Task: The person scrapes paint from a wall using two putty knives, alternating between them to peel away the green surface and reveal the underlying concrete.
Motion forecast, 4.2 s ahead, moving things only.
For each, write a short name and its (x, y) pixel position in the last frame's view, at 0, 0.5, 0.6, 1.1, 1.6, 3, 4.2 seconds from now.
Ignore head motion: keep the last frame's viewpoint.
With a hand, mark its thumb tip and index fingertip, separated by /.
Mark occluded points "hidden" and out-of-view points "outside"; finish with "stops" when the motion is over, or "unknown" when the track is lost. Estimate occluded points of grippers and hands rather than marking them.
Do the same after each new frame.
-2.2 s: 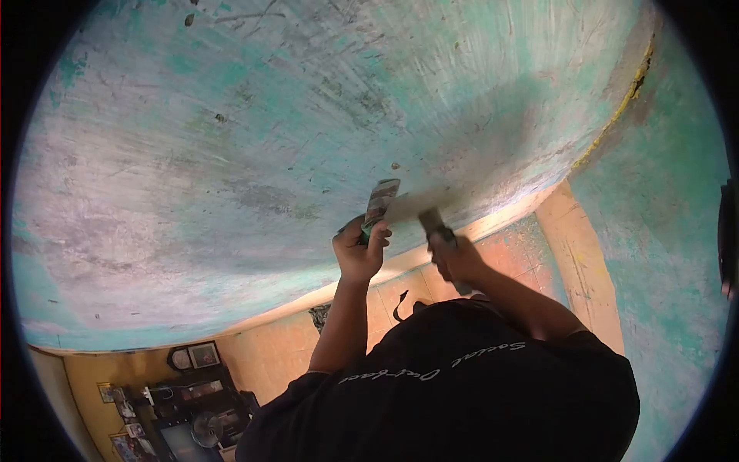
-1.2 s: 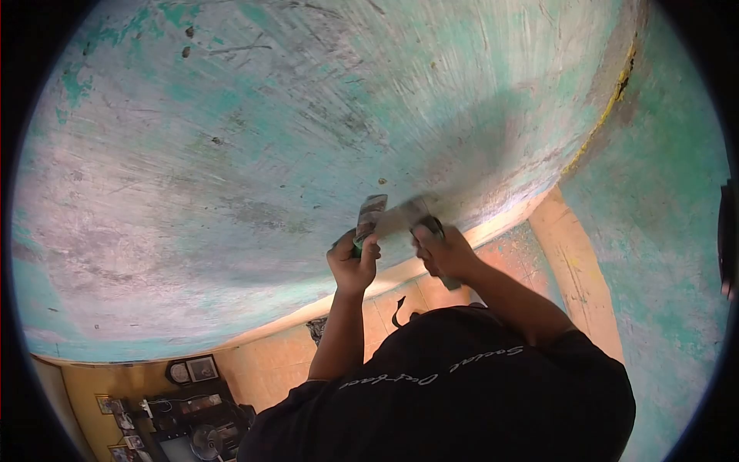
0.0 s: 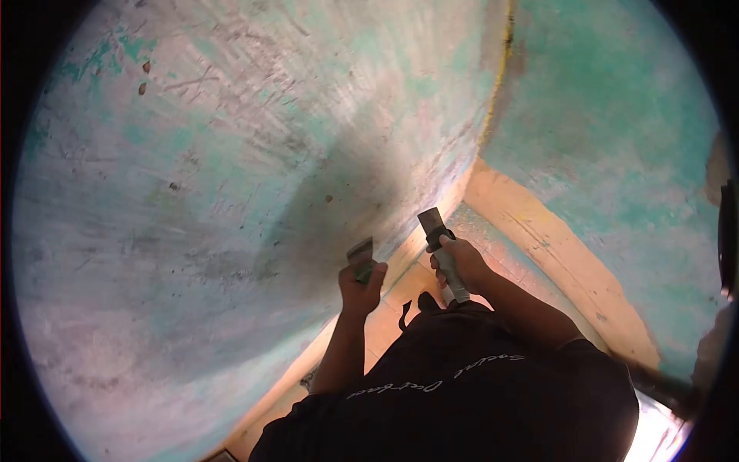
green-handled putty knife: (363, 262) (440, 275) (443, 274) (524, 254) (597, 259) (623, 232) (630, 224)
long grey-handled putty knife: (443, 254) (481, 262) (483, 258) (558, 242) (610, 242) (642, 221) (647, 218)
left hand: (380, 264)/(379, 270) (460, 294)/(459, 296) (463, 292)/(461, 295) (541, 275)/(532, 273) (597, 273)/(593, 266) (620, 247)/(628, 236) (631, 241)/(634, 232)
right hand: (443, 235)/(431, 252) (494, 244)/(475, 249) (497, 241)/(480, 239) (571, 222)/(555, 214) (618, 221)/(604, 225) (653, 200)/(640, 204) (657, 195)/(646, 198)

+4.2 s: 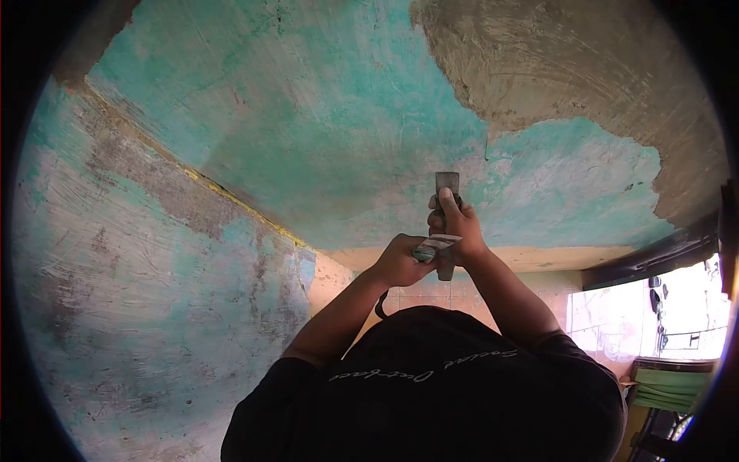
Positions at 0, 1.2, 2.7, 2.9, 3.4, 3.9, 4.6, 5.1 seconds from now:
green-handled putty knife: (432, 247) (433, 260) (431, 287) (432, 292) (447, 251) (458, 248) (457, 261) (457, 248)
long grey-handled putty knife: (447, 225) (449, 238) (446, 268) (446, 275) (462, 229) (474, 227) (472, 239) (476, 228)
left hand: (444, 264)/(443, 250) (446, 274)/(445, 262) (437, 303)/(438, 292) (436, 308)/(438, 298) (452, 268)/(453, 258) (470, 264)/(469, 255) (467, 276)/(466, 264) (470, 269)/(470, 255)
right hand: (444, 189)/(433, 205) (444, 205)/(437, 219) (454, 244)/(435, 249) (458, 252)/(441, 252) (472, 197)/(456, 208) (475, 194)/(461, 209) (472, 208)/(461, 223) (476, 195)/(464, 211)

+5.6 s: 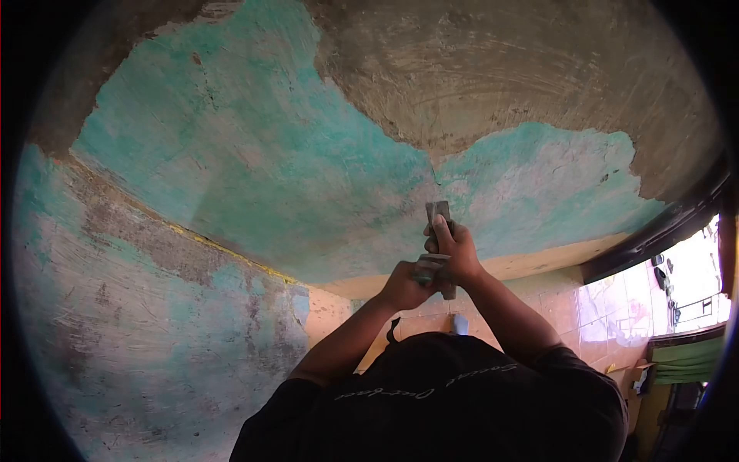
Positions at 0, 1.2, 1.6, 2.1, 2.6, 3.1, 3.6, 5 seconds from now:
green-handled putty knife: (428, 268) (424, 267) (420, 270) (428, 274) (424, 270) (424, 275) (421, 283) (421, 274)
long grey-handled putty knife: (443, 248) (437, 248) (437, 254) (438, 255) (438, 251) (435, 256) (436, 264) (436, 258)
left hand: (445, 285)/(443, 275) (442, 288)/(439, 278) (440, 290)/(437, 278) (440, 292)/(437, 283) (440, 289)/(437, 276) (438, 293)/(435, 283) (439, 301)/(434, 291) (437, 292)/(434, 282)
right hand: (436, 218)/(429, 233) (431, 218)/(424, 235) (430, 223)/(424, 239) (433, 224)/(425, 241) (433, 220)/(424, 239) (430, 227)/(422, 244) (429, 237)/(422, 253) (429, 227)/(423, 243)

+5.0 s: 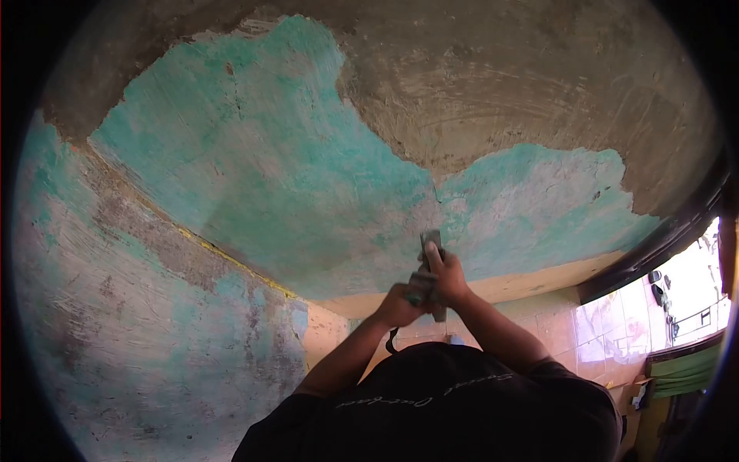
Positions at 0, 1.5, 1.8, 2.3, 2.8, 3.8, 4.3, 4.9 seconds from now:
green-handled putty knife: (420, 289) (410, 297) (420, 306) (429, 300) (424, 300) (421, 282) (420, 283) (426, 296)
long grey-handled putty knife: (435, 273) (430, 281) (430, 294) (439, 287) (435, 287) (434, 267) (432, 267) (437, 283)
left hand: (435, 306)/(433, 296) (426, 313)/(422, 304) (430, 325)/(425, 319) (437, 316)/(433, 310) (438, 316)/(432, 308) (435, 299)/(432, 291) (433, 299)/(430, 291) (438, 313)/(433, 305)
right hand: (429, 243)/(423, 258) (434, 256)/(419, 265) (433, 271)/(421, 282) (439, 259)/(430, 276) (430, 257)/(424, 272) (429, 237)/(420, 257) (430, 236)/(420, 254) (434, 253)/(427, 269)

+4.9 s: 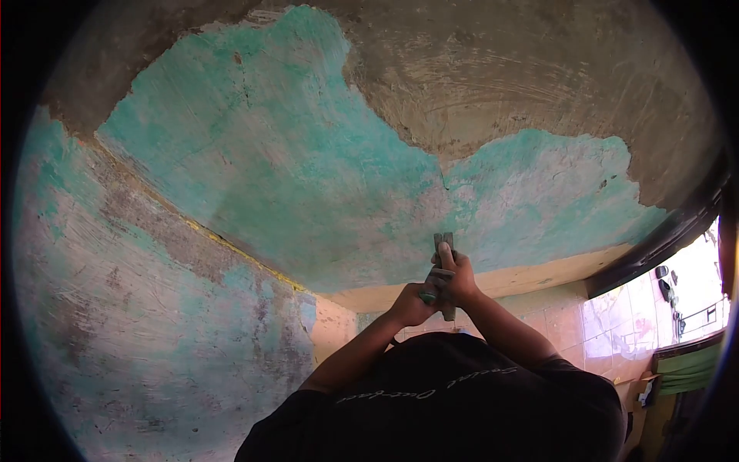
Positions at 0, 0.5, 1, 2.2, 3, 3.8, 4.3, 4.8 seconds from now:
green-handled putty knife: (434, 285) (431, 278) (427, 271) (412, 278) (411, 268) (403, 271) (396, 292) (393, 309)
long grey-handled putty knife: (446, 273) (444, 264) (441, 257) (427, 264) (428, 253) (423, 254) (413, 283) (408, 302)
left hand: (447, 303)/(441, 295) (445, 297)/(441, 287) (442, 292)/(439, 281) (429, 298)/(426, 288) (429, 288)/(426, 278) (425, 291)/(420, 288) (410, 313)/(404, 310) (406, 333)/(403, 330)
right hand: (442, 242)/(436, 258) (441, 234)/(434, 251) (435, 226)/(429, 244) (420, 234)/(415, 250) (425, 220)/(415, 238) (423, 222)/(410, 237) (415, 251)/(405, 260) (410, 273)/(399, 272)

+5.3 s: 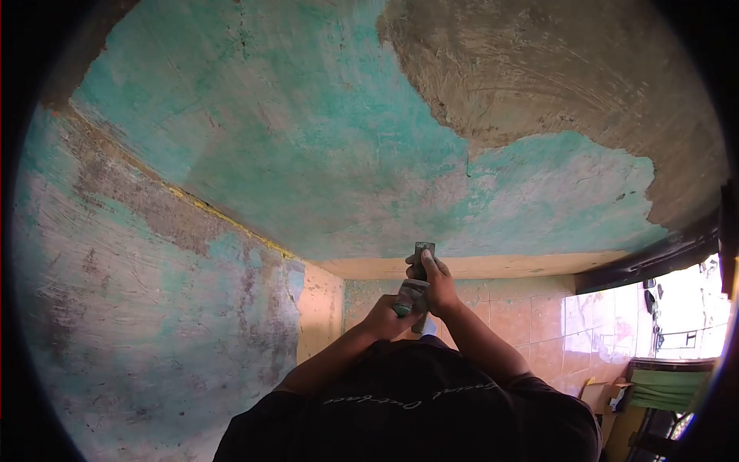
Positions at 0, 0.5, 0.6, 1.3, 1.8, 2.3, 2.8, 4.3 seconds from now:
green-handled putty knife: (409, 297) (399, 293) (394, 292) (403, 280) (408, 276) (407, 272) (411, 282) (409, 265)
long grey-handled putty knife: (421, 283) (408, 277) (403, 276) (414, 266) (419, 260) (419, 257) (420, 269) (420, 250)
left hand: (420, 314)/(419, 308) (404, 309)/(406, 302) (400, 310)/(401, 303) (404, 299)/(406, 292) (411, 291)/(415, 281) (411, 292)/(409, 285) (412, 303)/(409, 296) (414, 285)/(410, 279)
right hand: (426, 252)/(411, 260) (411, 244)/(399, 255) (406, 243)/(394, 254) (422, 224)/(411, 237) (427, 219)/(416, 234) (425, 214)/(414, 229) (425, 230)/(412, 243) (424, 208)/(411, 223)

